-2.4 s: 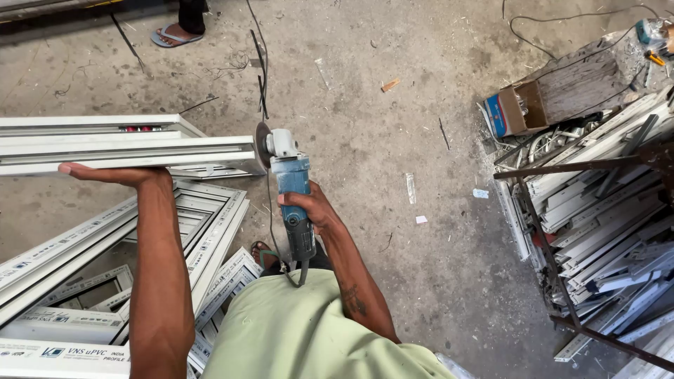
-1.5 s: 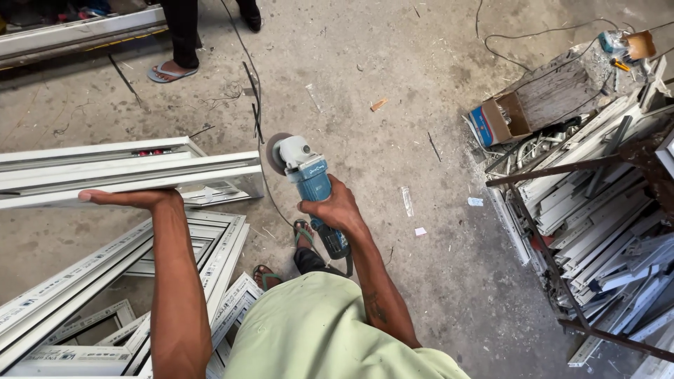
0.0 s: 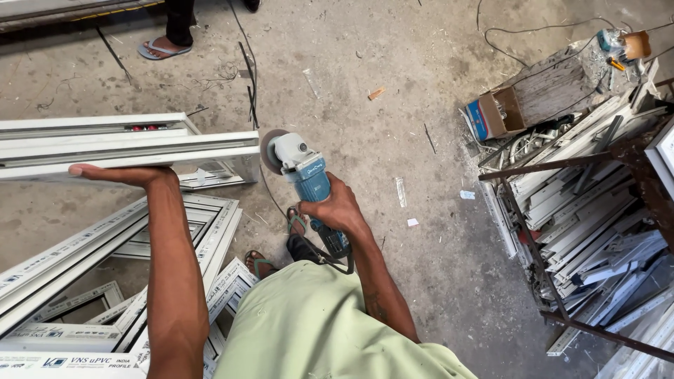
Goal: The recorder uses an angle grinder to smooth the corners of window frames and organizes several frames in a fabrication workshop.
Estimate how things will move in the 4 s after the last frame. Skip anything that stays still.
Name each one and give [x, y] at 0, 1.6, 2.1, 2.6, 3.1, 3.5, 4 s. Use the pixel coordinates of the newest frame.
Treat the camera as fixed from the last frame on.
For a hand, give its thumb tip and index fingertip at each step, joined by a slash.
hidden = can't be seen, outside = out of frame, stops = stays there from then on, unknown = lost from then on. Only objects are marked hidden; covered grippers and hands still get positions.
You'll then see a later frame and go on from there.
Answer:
blue angle grinder: [312, 187] [428, 181] [398, 157] [385, 135] [389, 116] [384, 108] [400, 132]
pair of white window frames: [135, 149] hidden [137, 268] stops
right hand: [302, 210]/[312, 184] [410, 179]/[404, 177] [390, 151]/[378, 150] [383, 127]/[366, 127] [391, 111]/[371, 119] [383, 111]/[366, 121] [390, 137]/[374, 141]

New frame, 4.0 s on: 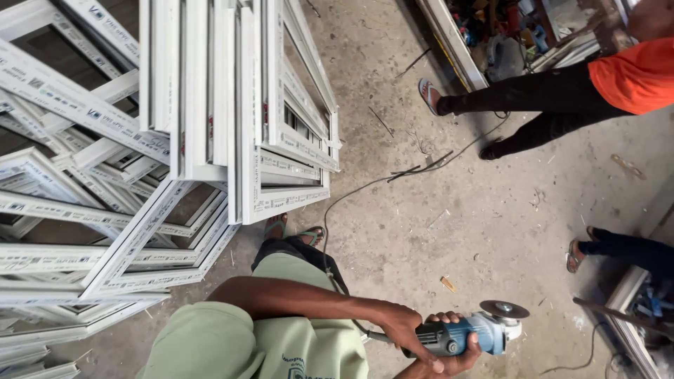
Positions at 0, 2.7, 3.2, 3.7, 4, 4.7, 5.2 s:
blue angle grinder: [463, 337] [357, 238] stops
pair of white window frames: [286, 111] [286, 111] [286, 111] [286, 111] [282, 127] [295, 114] [359, 139]
left hand: [428, 362]/[402, 346] [334, 243]/[335, 239] [339, 212]/[335, 202] [293, 191]/[252, 167] [257, 227]/[225, 216] [273, 216]/[265, 187] [360, 206]/[343, 174]

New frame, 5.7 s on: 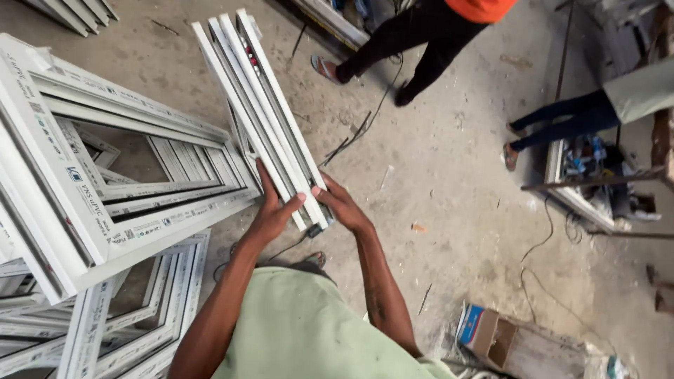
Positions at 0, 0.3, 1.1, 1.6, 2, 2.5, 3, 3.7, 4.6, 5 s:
pair of white window frames: [261, 132] [280, 142] [299, 115] [296, 114] [295, 111] [297, 113] [296, 110] [282, 127] [267, 122] [259, 114]
left hand: [300, 195]/[260, 159] [318, 180]/[270, 146] [357, 160]/[306, 131] [359, 159]/[309, 129] [357, 159]/[308, 128] [353, 162]/[304, 128] [349, 161]/[297, 128] [315, 84]/[296, 77] [318, 80]/[287, 66] [308, 82]/[272, 72]
right hand: [316, 190]/[309, 169] [337, 179]/[327, 170] [360, 196]/[362, 162] [359, 195]/[359, 160] [356, 195]/[356, 159] [364, 190]/[355, 162] [373, 184]/[354, 160] [336, 132]/[317, 119] [350, 106]/[317, 86] [351, 96]/[312, 91]

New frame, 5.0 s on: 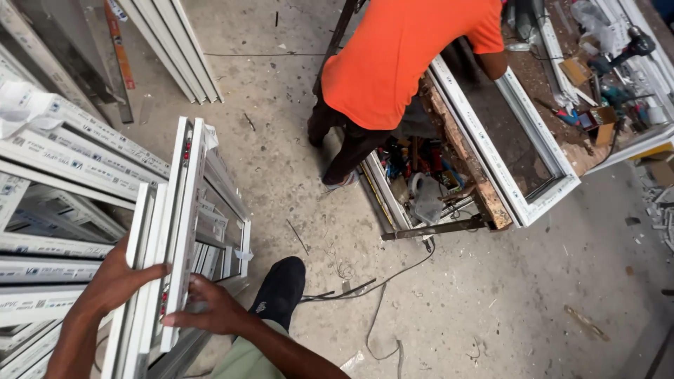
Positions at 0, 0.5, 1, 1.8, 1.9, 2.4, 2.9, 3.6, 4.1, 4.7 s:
pair of white window frames: [174, 247] [220, 218] [210, 235] [229, 252] [237, 261] [235, 264] [239, 247] [237, 219] [240, 228] [239, 234]
left hand: [163, 269]/[150, 236] [204, 268]/[186, 220] [214, 254]/[176, 249] [198, 350]/[195, 364] outside outside [254, 349]/[251, 350] [255, 293]/[251, 301] [263, 318]/[257, 318] [268, 324]/[256, 340]
right hand: [170, 320]/[174, 277] [252, 192]/[236, 205] [278, 168]/[274, 165] [229, 98]/[210, 136] [232, 96]/[211, 139] [234, 100]/[214, 141] [222, 89]/[218, 139] [242, 77]/[228, 104] [266, 68]/[249, 111] [274, 61]/[278, 108]

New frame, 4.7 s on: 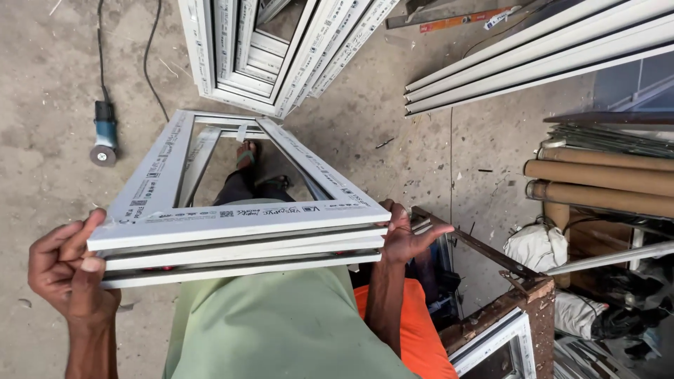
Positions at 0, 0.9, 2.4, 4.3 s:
pair of white window frames: [237, 200] [240, 190] [426, 181] hidden
bunch of three white window frames: [258, 47] [258, 47] [258, 47] outside
left hand: [96, 253]/[74, 233] [85, 239]/[88, 218] [426, 204]/[433, 199] outside
right hand: [451, 234]/[397, 232] [397, 150]/[412, 138] [454, 192]/[448, 203] unknown

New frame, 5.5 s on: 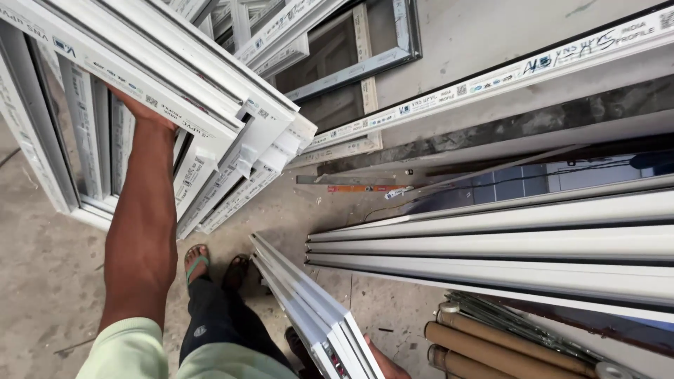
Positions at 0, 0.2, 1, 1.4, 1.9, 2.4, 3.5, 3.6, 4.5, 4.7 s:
pair of white window frames: hidden [317, 311] [301, 345] outside outside outside [105, 151] [121, 151] [132, 136] [132, 136]
bunch of three white window frames: [137, 100] [104, 123] outside outside outside outside outside outside [39, 191] [54, 175]
left hand: [91, 79]/[132, 44] [64, 103]/[104, 75] outside outside outside outside [18, 313]/[49, 283] [23, 308]/[55, 279] outside/[58, 189] [13, 236]/[94, 180]

